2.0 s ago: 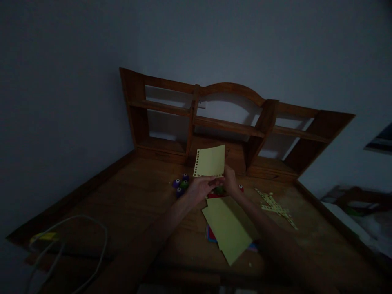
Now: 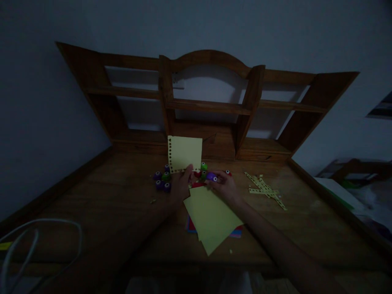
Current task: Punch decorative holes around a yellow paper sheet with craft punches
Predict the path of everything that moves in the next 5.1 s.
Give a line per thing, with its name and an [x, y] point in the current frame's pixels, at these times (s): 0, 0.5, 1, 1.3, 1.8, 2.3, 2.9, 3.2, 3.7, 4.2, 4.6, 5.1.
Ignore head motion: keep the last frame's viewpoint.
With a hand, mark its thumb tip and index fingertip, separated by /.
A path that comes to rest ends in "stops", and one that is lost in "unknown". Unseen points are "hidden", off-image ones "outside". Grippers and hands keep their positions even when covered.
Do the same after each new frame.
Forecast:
yellow paper sheet with punched edges: [185, 154] [194, 158] [192, 159] [194, 161] stops
purple craft punch: [211, 177] [213, 172] [216, 169] [217, 171] [216, 171] [213, 173] stops
left hand: [194, 166]/[193, 178] [201, 172]/[201, 181] [203, 173]/[203, 177] [205, 175]/[204, 180] [204, 175]/[203, 184] [202, 174]/[202, 181] [202, 175]/[203, 185] stops
right hand: [208, 181]/[209, 173] [218, 172]/[216, 169] [221, 170]/[220, 167] [222, 169]/[218, 171] [220, 170]/[219, 170] [217, 172]/[214, 172] stops

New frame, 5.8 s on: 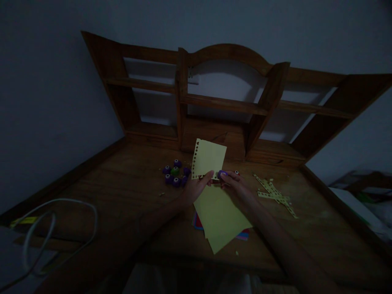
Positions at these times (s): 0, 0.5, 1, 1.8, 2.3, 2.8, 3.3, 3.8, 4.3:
yellow paper sheet with punched edges: [208, 158] [207, 160] [209, 160] [213, 165] [214, 166] [209, 162] stops

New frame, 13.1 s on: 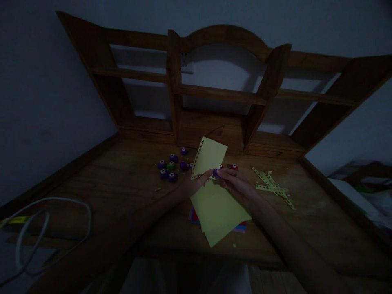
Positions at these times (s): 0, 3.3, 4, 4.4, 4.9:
yellow paper sheet with punched edges: [208, 158] [199, 164] [200, 162] [197, 165] [202, 163]
left hand: [213, 171]/[206, 182] [211, 167]/[218, 169] [211, 166]/[217, 175] [209, 166]/[213, 178] [212, 168]/[216, 179]

